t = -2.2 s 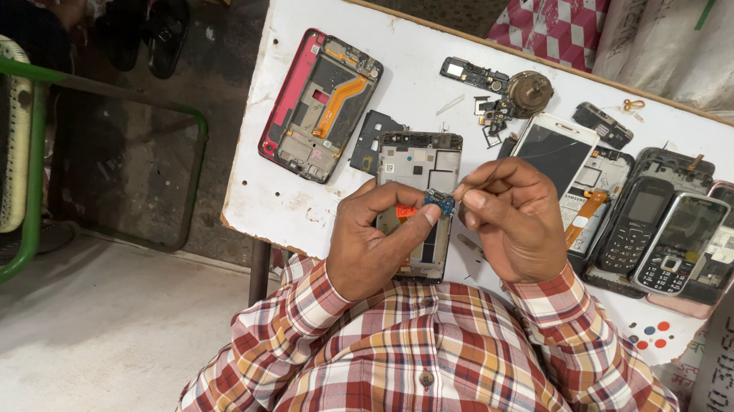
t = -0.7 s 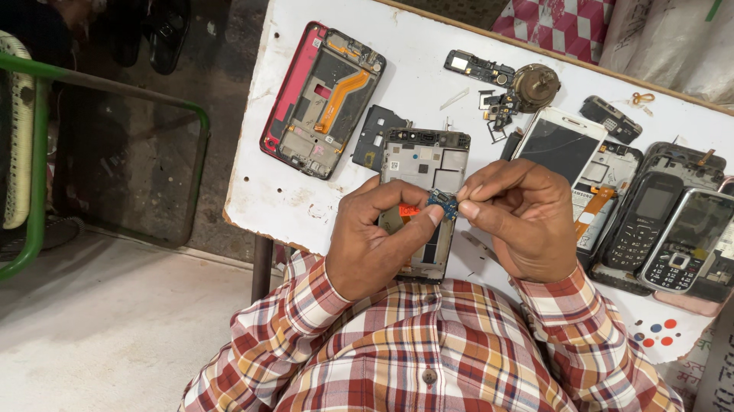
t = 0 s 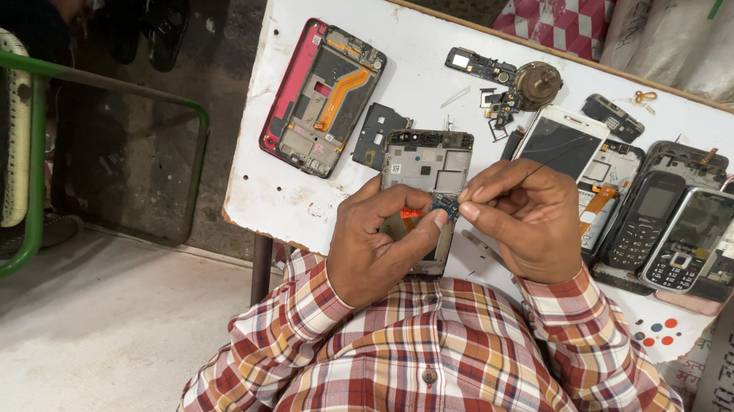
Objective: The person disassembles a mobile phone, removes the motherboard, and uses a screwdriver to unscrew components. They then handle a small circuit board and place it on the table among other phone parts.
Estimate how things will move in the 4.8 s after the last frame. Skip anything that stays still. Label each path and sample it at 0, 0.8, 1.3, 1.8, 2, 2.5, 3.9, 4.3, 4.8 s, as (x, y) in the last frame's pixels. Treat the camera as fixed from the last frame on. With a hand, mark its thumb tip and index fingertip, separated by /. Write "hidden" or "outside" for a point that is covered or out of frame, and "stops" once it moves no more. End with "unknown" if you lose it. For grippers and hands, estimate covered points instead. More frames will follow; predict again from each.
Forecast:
left hand: (442, 221)/(433, 213) (433, 214)/(434, 207) (440, 223)/(434, 217) (436, 220)/(434, 217) (434, 219)/(434, 218) (438, 224)/(432, 220) (440, 230)/(431, 217) (433, 211)/(429, 198) (433, 213)/(427, 199)
right hand: (468, 211)/(484, 198) (463, 208)/(471, 195) (467, 216)/(474, 200) (466, 217)/(470, 205) (465, 216)/(471, 203) (469, 216)/(472, 204) (468, 219)/(469, 202) (464, 213)/(463, 201) (466, 216)/(471, 198)

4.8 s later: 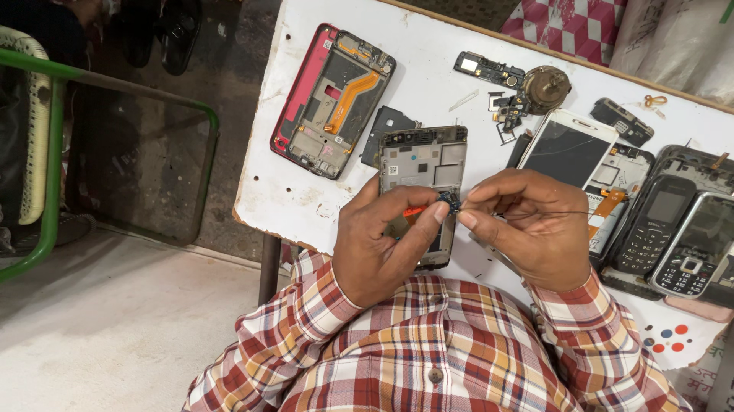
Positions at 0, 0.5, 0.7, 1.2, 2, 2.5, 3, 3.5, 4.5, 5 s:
left hand: (438, 212)/(432, 200) (441, 217)/(439, 206) (437, 215)/(435, 217) (432, 211)/(440, 208) (434, 215)/(435, 212) (437, 218)/(434, 213) (440, 219)/(436, 214) (433, 216)/(434, 209) (435, 216)/(435, 212) (426, 209)/(429, 208)
right hand: (470, 216)/(476, 198) (472, 221)/(479, 199) (471, 227)/(474, 204) (465, 223)/(467, 200) (465, 220)/(470, 205) (467, 220)/(467, 205) (464, 221)/(466, 207) (462, 219)/(463, 203) (462, 204)/(464, 191) (452, 223)/(451, 204)

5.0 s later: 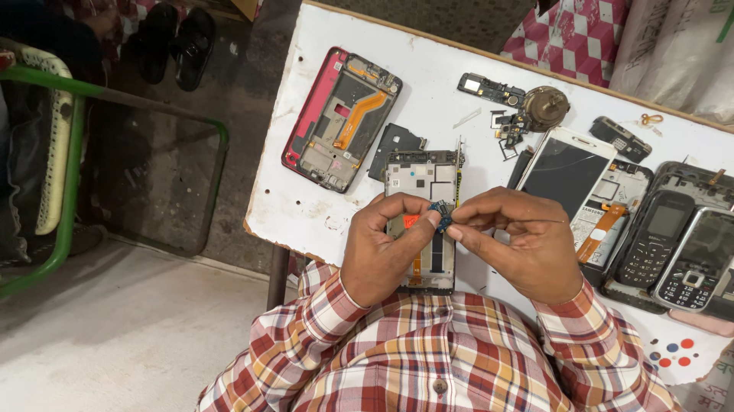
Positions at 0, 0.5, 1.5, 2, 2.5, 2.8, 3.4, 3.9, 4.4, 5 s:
grey phone frame with orange sticker: (420, 220) (428, 222) (437, 230) (429, 225) (430, 223) (430, 225) (432, 224) (428, 223) (430, 217) (435, 223)
small blue circuit board with black wire: (443, 215) (442, 216) (456, 217) (453, 213) (456, 215) (456, 216) (456, 214) (448, 210) (457, 211) (458, 218)
left hand: (431, 220)/(433, 219) (437, 220)/(435, 221) (445, 225)/(453, 223) (440, 220)/(443, 219) (444, 225)/(446, 221) (445, 226)/(446, 222) (446, 224)/(450, 216) (437, 216)/(442, 213) (444, 220)/(449, 207) (450, 231)/(455, 220)
right hand: (456, 234)/(455, 215) (482, 219)/(477, 211) (475, 230)/(475, 215) (482, 221)/(481, 210) (480, 222)/(484, 211) (478, 223)/(484, 213) (473, 224)/(482, 217) (469, 227)/(470, 203) (472, 224)/(471, 209) (476, 227)/(472, 219)

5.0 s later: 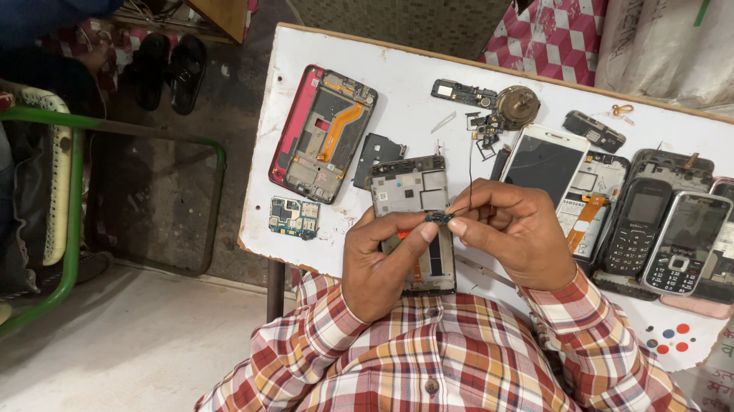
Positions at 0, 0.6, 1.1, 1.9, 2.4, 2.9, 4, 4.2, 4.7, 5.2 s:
grey phone frame with orange sticker: (414, 224) (414, 224) (429, 225) (584, 199) (463, 262) (476, 260) (463, 262) stops
small blue circuit board with black wire: (437, 217) (438, 216) (442, 213) (614, 178) (457, 247) (467, 243) (456, 243) stops
motherboard with metal shields: (294, 217) (294, 217) (294, 217) (297, 232) (432, 142) (447, 61) (443, 109) (442, 114) (447, 97) (456, 85)
left hand: (429, 231)/(434, 219) (431, 232)/(436, 220) (421, 244)/(385, 179) (310, 241)/(288, 224) (438, 145)/(432, 102) (448, 64)/(447, 21) (427, 137)/(427, 105) (438, 140)/(446, 93) (450, 102)/(463, 76) (457, 76)/(465, 64)
right hand: (457, 225)/(453, 217) (458, 223)/(456, 214) (462, 221)/(458, 208) (630, 201)/(630, 185) (482, 250)/(472, 241) (490, 248)/(478, 241) (479, 246)/(470, 240) (482, 251)/(474, 243) stops

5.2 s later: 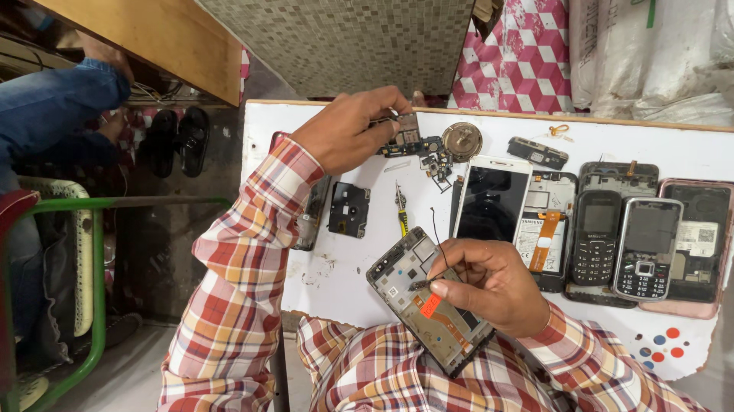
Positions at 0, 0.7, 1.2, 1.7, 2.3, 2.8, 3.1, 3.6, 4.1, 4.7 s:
grey phone frame with orange sticker: (429, 301) (431, 301) (433, 301) (434, 305) (425, 280) (419, 287) (408, 289) stops
small blue circuit board with black wire: (420, 285) (422, 284) (424, 283) (424, 287) (424, 258) (446, 243) (424, 262) stops
left hand: (394, 127)/(401, 114) (379, 107)/(386, 90) (397, 177)/(391, 148) (390, 159)/(384, 140) (401, 267)/(412, 246) (405, 273)/(415, 255) (404, 264)/(415, 266) (408, 271)/(413, 270) stops
right hand: (440, 289)/(436, 283) (442, 287)/(436, 281) (441, 287)/(438, 279) (443, 290)/(439, 284) (446, 266)/(442, 258) (468, 250)/(458, 243) (451, 258)/(441, 253) (446, 269)/(440, 260) stops

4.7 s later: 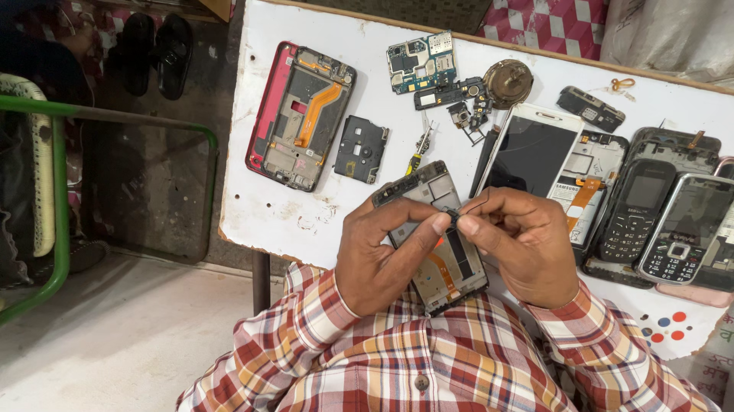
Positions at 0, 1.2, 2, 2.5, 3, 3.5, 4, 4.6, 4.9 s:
grey phone frame with orange sticker: (431, 238) (338, 216) (379, 225) stops
small blue circuit board with black wire: (451, 217) hidden hidden (507, 244) (534, 254) (542, 264) (567, 274) (572, 290) (584, 302)
yellow and black screwdriver: (416, 159) (440, 187) (447, 191) (484, 196) (507, 207) (511, 220) (528, 227) (532, 242) (529, 260)
left hand: (441, 223)/(440, 224) (386, 196)/(366, 131) (438, 137)/(451, 119) (429, 145)/(470, 108) (470, 159)/(478, 143) (461, 128)/(459, 123) (461, 163)/(469, 133) (466, 158)/(486, 135) (465, 219)/(490, 191)
right hand: (469, 223)/(461, 218) (417, 241)/(423, 226) (433, 254)/(435, 239) (522, 241)/(519, 235) (556, 250)/(554, 246) (565, 260)/(558, 257) (593, 268)/(585, 270) (598, 286)/(586, 285) (607, 294)/(590, 294)

